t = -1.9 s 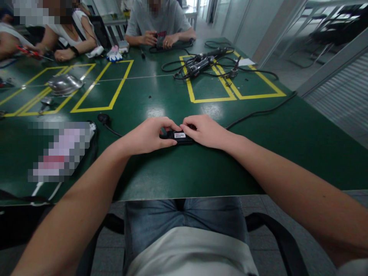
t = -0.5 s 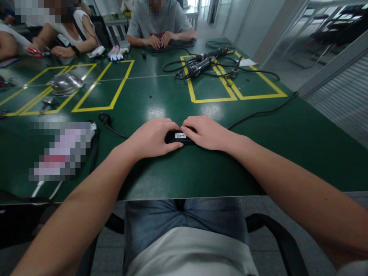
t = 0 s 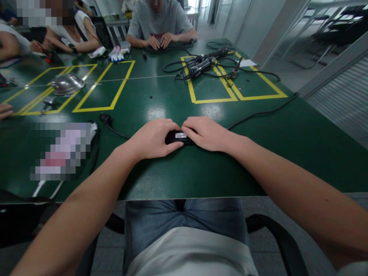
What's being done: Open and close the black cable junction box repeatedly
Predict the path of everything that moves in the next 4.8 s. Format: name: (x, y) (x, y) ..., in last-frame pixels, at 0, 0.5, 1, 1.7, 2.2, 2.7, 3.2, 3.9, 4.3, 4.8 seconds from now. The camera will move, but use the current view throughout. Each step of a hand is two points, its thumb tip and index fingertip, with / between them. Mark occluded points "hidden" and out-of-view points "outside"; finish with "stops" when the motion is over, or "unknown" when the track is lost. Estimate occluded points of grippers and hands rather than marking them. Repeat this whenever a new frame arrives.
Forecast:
black junction box lid with white label: (181, 136) (181, 136) (180, 134) (181, 131) (180, 128) (181, 128) (184, 127) (173, 122) (176, 124) (176, 124)
left hand: (181, 143)/(179, 136) (181, 144)/(179, 135) (182, 143)/(180, 133) (182, 139)/(181, 127) (180, 135)/(182, 123) (182, 135)/(184, 123) (181, 135)/(185, 122) (171, 127)/(172, 118) (170, 128)/(172, 119) (170, 142)/(166, 141)
right hand: (180, 130)/(182, 137) (180, 130)/(181, 137) (178, 133)/(180, 135) (178, 130)/(180, 133) (179, 124)/(181, 130) (178, 124)/(182, 130) (176, 129)/(182, 130) (187, 115)/(187, 122) (190, 129)/(193, 131) (190, 142)/(194, 138)

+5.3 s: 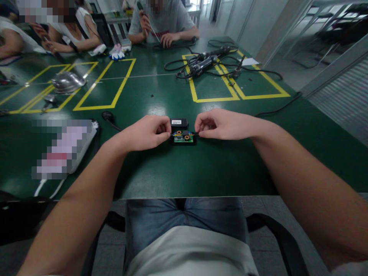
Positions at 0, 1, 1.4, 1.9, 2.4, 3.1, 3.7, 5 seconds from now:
black junction box lid with white label: (178, 123) (178, 123) (178, 123) (178, 124) (181, 128) (182, 135) stops
left hand: (169, 136)/(167, 138) (165, 138)/(163, 140) (166, 123)/(166, 125) (169, 128)/(176, 121) (173, 133)/(180, 121) (174, 142)/(180, 132) stops
right hand: (196, 139)/(197, 136) (193, 139)/(192, 139) (192, 133)/(192, 132) (194, 126)/(191, 129) (189, 120)/(189, 126) (184, 130)/(188, 131) (183, 135)/(186, 135) (182, 142)/(184, 136)

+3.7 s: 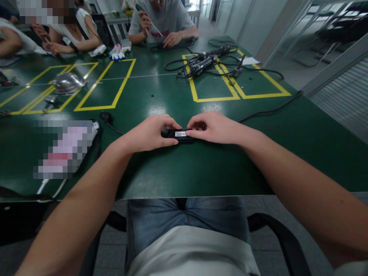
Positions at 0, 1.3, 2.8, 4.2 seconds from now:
black junction box lid with white label: (182, 134) (182, 135) (181, 135) (175, 118)
left hand: (177, 142)/(180, 133) (176, 143)/(180, 132) (176, 142)/(180, 133) (168, 126)/(169, 119)
right hand: (184, 135)/(186, 135) (182, 142)/(185, 136) (182, 142)/(185, 135) (190, 141)/(195, 133)

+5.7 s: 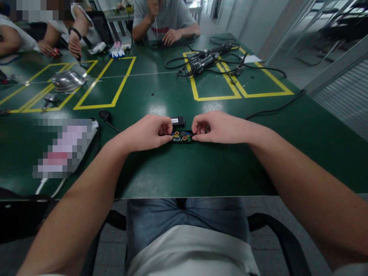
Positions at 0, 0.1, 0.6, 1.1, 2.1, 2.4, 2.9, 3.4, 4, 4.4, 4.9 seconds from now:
black junction box lid with white label: (177, 121) (177, 121) (177, 121) (177, 121) (173, 122) (179, 125) (181, 134) stops
left hand: (170, 139)/(167, 138) (171, 139)/(167, 138) (169, 135)/(168, 135) (167, 138)/(165, 139) (169, 127)/(173, 120) (174, 131)/(178, 121) (176, 142)/(182, 132) (177, 143)/(182, 130) (176, 142)/(180, 132) (176, 142)/(183, 123) (175, 142)/(183, 125)
right hand: (191, 139)/(195, 137) (192, 139)/(194, 137) (196, 137)/(196, 133) (196, 140)/(197, 138) (191, 139)/(193, 136) (192, 139)/(194, 134) (193, 141)/(187, 132) (187, 144)/(187, 135) stops

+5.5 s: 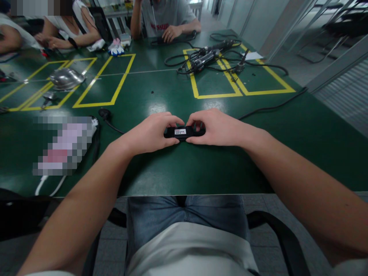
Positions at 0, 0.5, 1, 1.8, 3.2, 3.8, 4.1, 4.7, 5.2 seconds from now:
black junction box lid with white label: (182, 133) (181, 130) (172, 117) stops
left hand: (176, 140)/(183, 129) (178, 138)/(182, 127) (167, 123)/(166, 117) (170, 138)/(166, 137) (164, 137)/(164, 138) (165, 137)/(163, 139) (164, 137)/(163, 139) (159, 138)/(159, 136) (162, 126)/(164, 125)
right hand: (188, 141)/(187, 134) (189, 142)/(185, 128) (195, 136)/(194, 135) (191, 137)/(195, 134) (198, 135)/(197, 136) (198, 135)/(197, 136) (198, 135)/(196, 136) (193, 136)/(190, 137) (191, 135)/(190, 133)

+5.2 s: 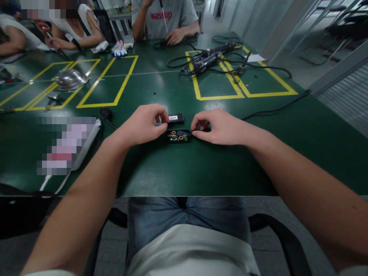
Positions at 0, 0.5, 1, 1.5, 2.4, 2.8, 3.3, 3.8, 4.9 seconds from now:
black junction box lid with white label: (174, 119) (174, 121) (179, 130) (179, 134) stops
left hand: (164, 126)/(166, 126) (169, 126)/(174, 115) (173, 138)/(180, 127) (174, 141)/(183, 129) (174, 142)/(182, 131) (174, 142)/(183, 132) (175, 143)/(180, 133) stops
right hand: (192, 136)/(191, 134) (193, 136)/(182, 112) (196, 132)/(183, 130) (191, 133)/(184, 132) (185, 139)/(184, 134) (185, 140)/(184, 134) (185, 142)/(183, 134) stops

